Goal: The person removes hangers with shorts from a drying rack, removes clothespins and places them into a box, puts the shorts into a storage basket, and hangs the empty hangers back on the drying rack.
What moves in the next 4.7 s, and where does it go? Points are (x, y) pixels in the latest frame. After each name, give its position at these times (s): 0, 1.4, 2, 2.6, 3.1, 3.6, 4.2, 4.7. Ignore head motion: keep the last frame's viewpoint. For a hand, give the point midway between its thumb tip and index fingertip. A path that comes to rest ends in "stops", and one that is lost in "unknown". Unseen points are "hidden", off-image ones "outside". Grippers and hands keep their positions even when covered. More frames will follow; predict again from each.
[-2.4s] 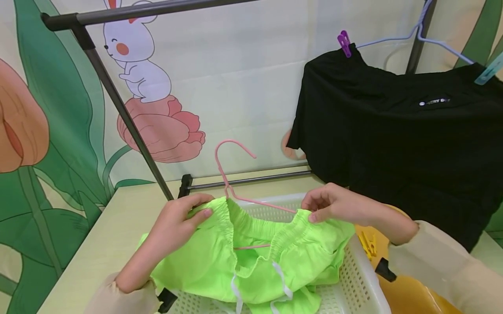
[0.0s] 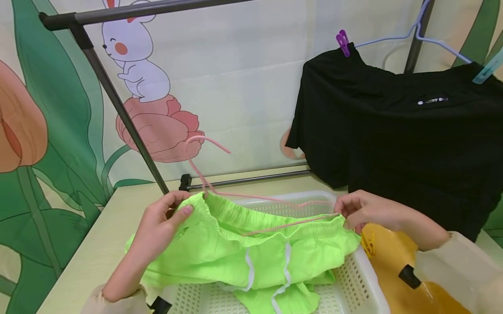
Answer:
neon green shorts: (248, 249) (249, 252) (252, 256) (254, 255) (254, 256) (256, 258) (256, 258) (258, 264)
pink wire hanger: (216, 194) (235, 185) (249, 190) (258, 191) (264, 193) (273, 196) (287, 192) (298, 187)
left hand: (195, 198) (213, 195) (224, 198) (232, 200) (237, 201) (245, 203) (251, 204) (237, 216)
right hand: (325, 216) (314, 233) (306, 217) (299, 197) (293, 190) (296, 187) (310, 183) (320, 181)

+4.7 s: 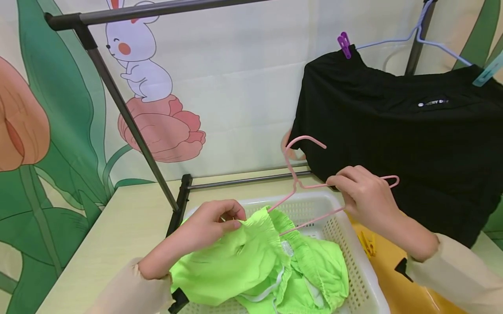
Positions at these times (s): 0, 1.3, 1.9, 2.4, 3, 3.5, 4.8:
neon green shorts: (259, 263) (250, 267) stops
pink wire hanger: (299, 188) (310, 178) (308, 167) (303, 159) (289, 151) (280, 133) (251, 76)
left hand: (238, 216) (198, 229) (189, 234) (186, 238) stops
right hand: (321, 182) (332, 172) (330, 160) (321, 151) (308, 142) (299, 129) (275, 83)

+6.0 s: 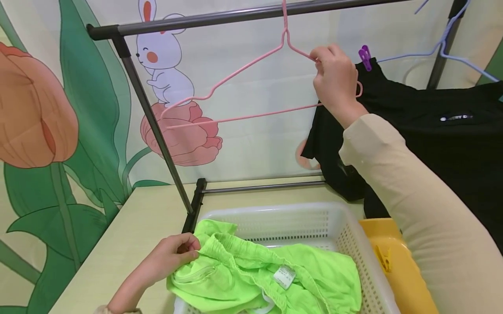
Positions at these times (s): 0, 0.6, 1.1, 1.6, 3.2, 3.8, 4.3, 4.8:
neon green shorts: (263, 275) (264, 275) (264, 275) (264, 275) (263, 276) (262, 275) (268, 276) (274, 278)
pink wire hanger: (284, 50) (281, 58) (266, 73) (262, 75) (267, 73) stops
left hand: (200, 242) (199, 242) (200, 242) (200, 240) (187, 239) (176, 225) (199, 224) (226, 238)
right hand: (301, 71) (298, 76) (284, 87) (279, 92) (313, 120) (337, 126) (346, 130) (348, 130)

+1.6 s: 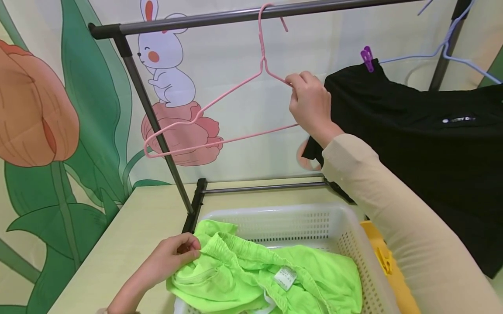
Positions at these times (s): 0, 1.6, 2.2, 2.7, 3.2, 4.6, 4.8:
neon green shorts: (264, 276) (264, 277) (262, 276) (268, 277) (274, 279) (280, 282) (280, 282)
left hand: (201, 240) (187, 240) (176, 225) (199, 224) (227, 239) (246, 272) unknown
right hand: (280, 92) (314, 121) (338, 127) (347, 131) (350, 131) (360, 129) (363, 127)

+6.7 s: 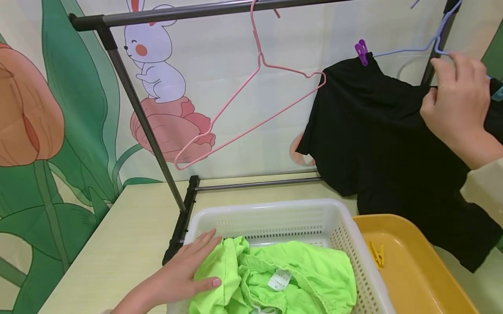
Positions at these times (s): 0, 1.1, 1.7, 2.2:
right hand: (411, 81) (428, 69) (432, 69) unknown

